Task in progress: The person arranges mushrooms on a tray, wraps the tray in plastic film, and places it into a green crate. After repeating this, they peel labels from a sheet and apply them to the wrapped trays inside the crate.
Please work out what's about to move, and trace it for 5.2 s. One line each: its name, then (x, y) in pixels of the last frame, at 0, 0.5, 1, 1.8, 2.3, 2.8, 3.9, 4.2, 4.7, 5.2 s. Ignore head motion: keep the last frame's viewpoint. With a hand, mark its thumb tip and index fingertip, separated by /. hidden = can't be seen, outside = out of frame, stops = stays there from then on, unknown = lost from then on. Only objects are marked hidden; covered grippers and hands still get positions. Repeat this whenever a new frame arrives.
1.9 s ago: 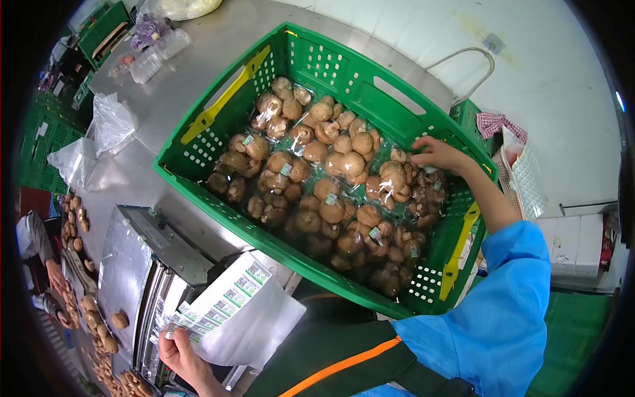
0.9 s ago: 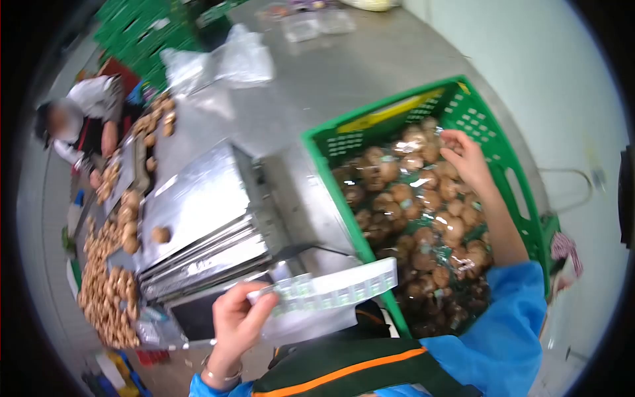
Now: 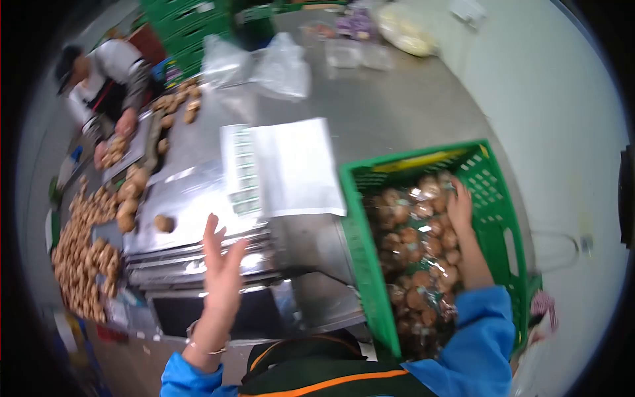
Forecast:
white sheet of green labels: (283, 169) (297, 191) stops
clear tray of mushrooms: (130, 198) (130, 198) (128, 192) (151, 217) (157, 213) (160, 216) (158, 222) (158, 222) (158, 219) (143, 253)
clear plastic film: hidden (223, 267) (223, 267) (223, 267) (223, 267) (223, 267) (214, 265) (200, 314) (210, 212) (196, 246)
left hand: (235, 241)/(214, 215) (143, 344)/(130, 330) (131, 210)/(114, 184) (141, 240)/(133, 201) (148, 225)/(142, 201) (150, 236)/(144, 202) (141, 274)/(140, 280) (102, 297)/(105, 310) (149, 200)/(158, 197) (130, 234)/(147, 244)
right hand: (450, 196)/(454, 188) (547, 326)/(549, 316) (146, 243)/(141, 222) (145, 219)/(142, 203) (165, 239)/(156, 229) (169, 243)/(154, 212) (218, 265)/(229, 273) (244, 280)/(256, 299) (177, 192)/(179, 192) (161, 224)/(170, 223)

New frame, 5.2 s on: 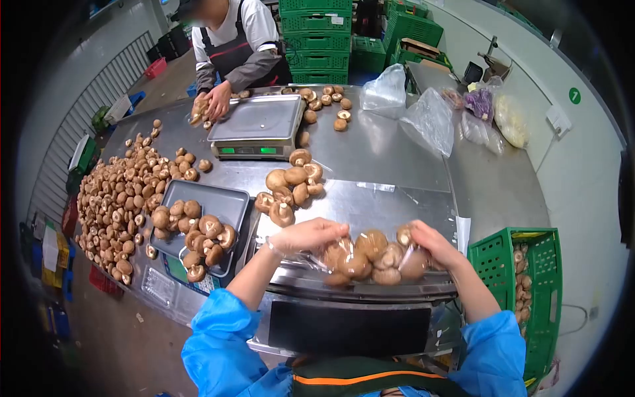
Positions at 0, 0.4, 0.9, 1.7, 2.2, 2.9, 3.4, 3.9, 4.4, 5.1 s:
clear tray of mushrooms: (377, 256) (359, 326) (341, 365) (376, 346) (548, 266) (535, 260) (525, 256) stops
clear tray of mushrooms: (291, 188) (291, 188) (291, 188) (291, 188) (291, 188) (385, 221) (367, 222) (367, 222) (364, 222) (353, 323)
clear plastic film: (372, 258) (357, 282) (357, 282) (357, 282) (357, 282) (357, 282) (357, 278) (370, 241) (369, 238) (354, 274)
left hand: (346, 229)/(346, 244) (310, 313)/(311, 316) (264, 339)/(270, 351) (361, 366)/(369, 326) (316, 182)/(306, 154) (377, 231)/(382, 203) (306, 273)/(292, 273) (252, 193)/(266, 208) (341, 212)/(342, 206) (291, 308)/(297, 312)
right hand: (411, 232)/(401, 233) (405, 323)/(398, 321) (417, 354)/(413, 363) (409, 348)/(403, 330) (558, 263)/(553, 260) (516, 231)/(513, 224) (415, 279)/(428, 285) (504, 210)/(503, 215) (394, 209)/(391, 197) (400, 330)/(398, 320)

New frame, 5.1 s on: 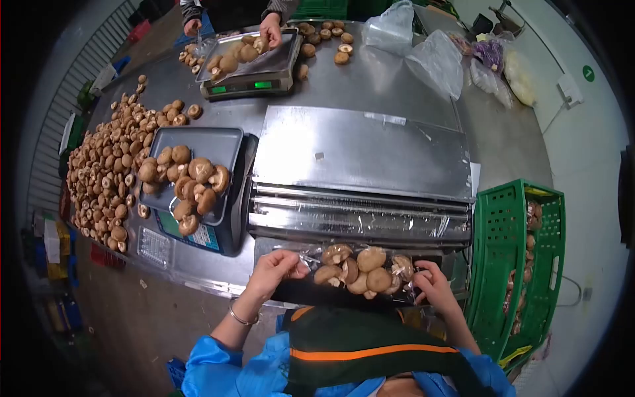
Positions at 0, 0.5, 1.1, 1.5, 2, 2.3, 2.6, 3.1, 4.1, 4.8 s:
clear tray of mushrooms: (363, 271) (298, 281) (280, 317) (276, 316) (314, 315) (321, 315) (330, 356) (475, 285) (528, 249) (538, 246)
clear tray of mushrooms: (238, 56) (238, 56) (238, 56) (238, 56) (238, 56) (238, 56) (238, 56) (238, 56) (400, 159) (391, 155)
clear plastic film: (359, 220) (359, 220) (359, 220) (359, 220) (359, 220) (359, 220) (359, 220) (359, 220) (359, 220) (369, 229)
left hand: (294, 255)/(301, 259) (228, 266)/(237, 272) (216, 293)/(222, 298) (210, 294)/(216, 298) (225, 300)/(233, 308) (257, 303)/(261, 312) (313, 336)/(315, 328) (423, 311)/(451, 246) (400, 183)/(416, 138) (292, 232)/(283, 243)
right hand: (412, 279)/(410, 268) (402, 303)/(400, 296) (433, 317)/(429, 324) (322, 326)/(322, 323) (391, 302)/(388, 312) (373, 313)/(373, 315) (336, 345)/(326, 330) (529, 280)/(520, 260) (549, 212)/(548, 210) (454, 238)/(459, 251)

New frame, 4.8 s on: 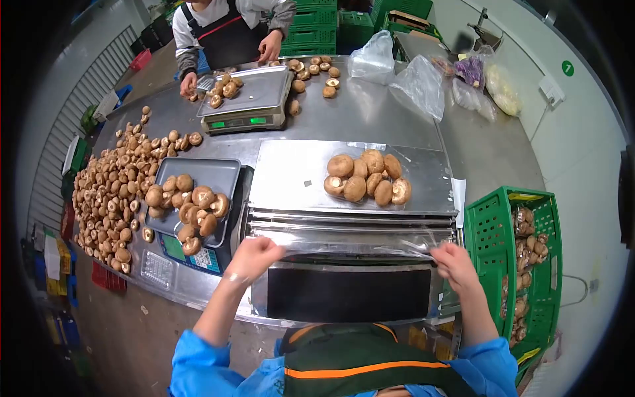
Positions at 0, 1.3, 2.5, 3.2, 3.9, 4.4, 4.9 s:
clear tray of mushrooms: (368, 177) (358, 280) (374, 352) (540, 289) (525, 284) (527, 275) (536, 271)
clear plastic film: (357, 248) (335, 255) (360, 243) stops
left hand: (284, 249)/(275, 259) (312, 255)/(320, 275) (379, 335)/(392, 322) (541, 252)/(539, 237) (524, 248)/(518, 236) (522, 232)/(530, 215) (520, 253)/(534, 242)
right hand: (436, 248)/(443, 260) (402, 242)/(394, 253) (413, 363)/(395, 343) (561, 284)/(553, 275) (544, 276)/(535, 281) (539, 270)/(540, 281) (529, 280)/(539, 270)

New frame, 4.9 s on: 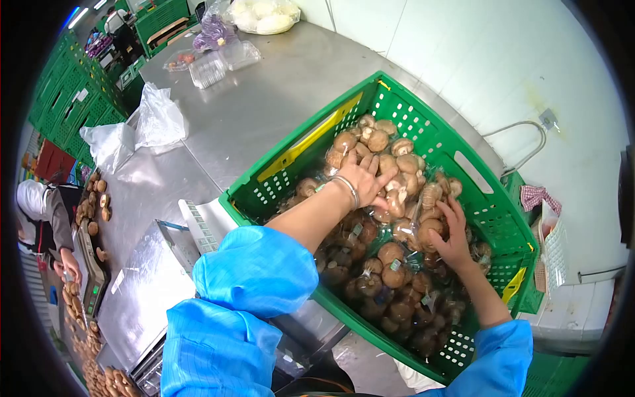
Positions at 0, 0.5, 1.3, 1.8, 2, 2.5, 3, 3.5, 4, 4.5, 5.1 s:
clear tray of mushrooms: (128, 391) (128, 391) (130, 389) outside (102, 366) (133, 322) (121, 334) (116, 345) (122, 341) stops
clear plastic film: (184, 355) (184, 355) (184, 355) (184, 355) (184, 355) (184, 355) (184, 355) (184, 355) (180, 357) outside (154, 317)
left hand: (381, 209)/(397, 170) (409, 337)/(409, 319) outside outside (116, 393)/(103, 378) (115, 329)/(101, 311) (121, 340)/(108, 319) (128, 363)/(99, 336) (145, 391)/(138, 390) outside (106, 321)/(115, 313)
right hand: (428, 233)/(438, 203) (423, 220)/(433, 191) (110, 368)/(114, 359) (106, 382)/(103, 375) (85, 345)/(85, 335) (127, 297)/(131, 281) (114, 327)/(105, 310) (128, 360)/(115, 355) (182, 340)/(192, 337) outside (119, 299)/(125, 300)

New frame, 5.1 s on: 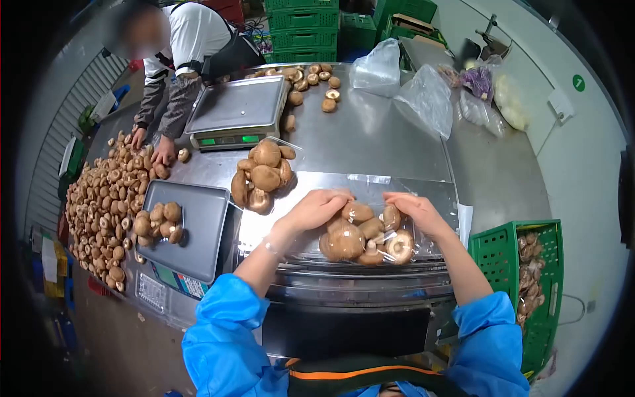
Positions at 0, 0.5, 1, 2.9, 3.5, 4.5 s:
clear tray of mushrooms: (367, 234) (356, 339) (354, 337) (505, 343) hidden hidden
clear tray of mushrooms: (262, 175) (262, 175) (262, 175) (276, 174) (369, 234) (364, 223)
clear plastic film: (367, 233) (342, 305) (342, 286) stops
left hand: (342, 194)/(350, 197) (316, 320)/(325, 320) (283, 315)/(288, 314) (289, 168)/(279, 154) (353, 237)/(354, 218) (257, 358)/(256, 352)
right hand: (399, 200)/(387, 203) (408, 304)/(396, 307) (409, 333)/(401, 335) (523, 335)/(526, 337) (426, 260)/(419, 241) (434, 257)/(439, 248)

